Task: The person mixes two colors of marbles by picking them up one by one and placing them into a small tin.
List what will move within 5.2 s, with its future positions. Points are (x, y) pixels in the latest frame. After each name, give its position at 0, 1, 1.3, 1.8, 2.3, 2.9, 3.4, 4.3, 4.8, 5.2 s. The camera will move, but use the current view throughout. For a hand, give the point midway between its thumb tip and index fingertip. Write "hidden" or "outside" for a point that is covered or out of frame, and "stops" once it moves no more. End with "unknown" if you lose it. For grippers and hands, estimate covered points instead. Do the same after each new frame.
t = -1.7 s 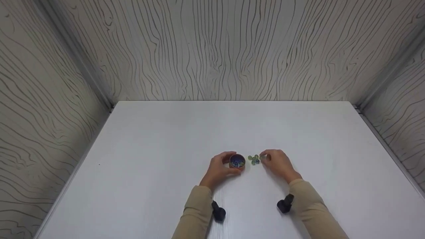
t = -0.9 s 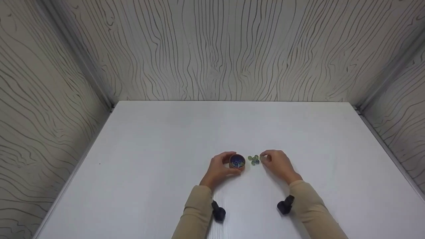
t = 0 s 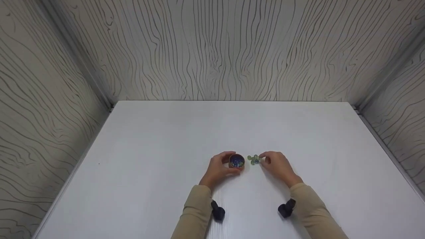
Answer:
green glass marble: (261, 160) (257, 160) (254, 161) (249, 161) (246, 161) (243, 162) (242, 161) (241, 161) hidden hidden
right hand: (266, 165) (261, 166) (258, 167) (254, 167) (250, 166) (248, 166) (248, 166) (245, 167) (248, 168) (254, 167)

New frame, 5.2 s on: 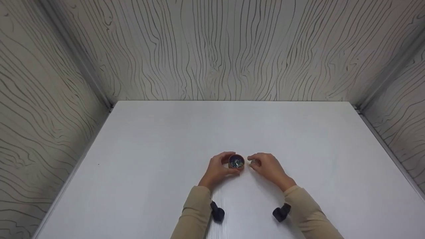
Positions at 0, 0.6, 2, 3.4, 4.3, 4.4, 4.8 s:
right hand: (254, 168) (258, 169) (262, 167) stops

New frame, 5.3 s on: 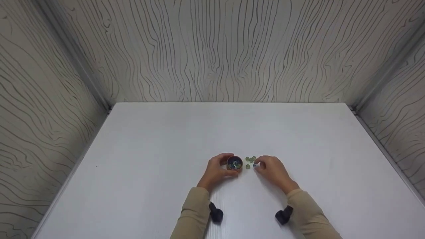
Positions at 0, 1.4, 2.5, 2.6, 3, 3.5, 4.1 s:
blue glass marble: (254, 165) (248, 165) (244, 163) (243, 164) (241, 163) (240, 163) hidden
right hand: (260, 171) (253, 170) (249, 168) stops

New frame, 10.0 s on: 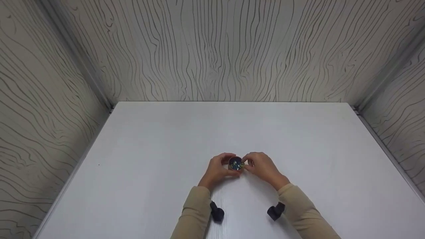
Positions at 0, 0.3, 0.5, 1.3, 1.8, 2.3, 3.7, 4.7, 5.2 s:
right hand: (248, 170) (247, 170) (246, 171) (243, 172) (243, 172) (246, 172) (255, 168) (261, 165) (262, 163)

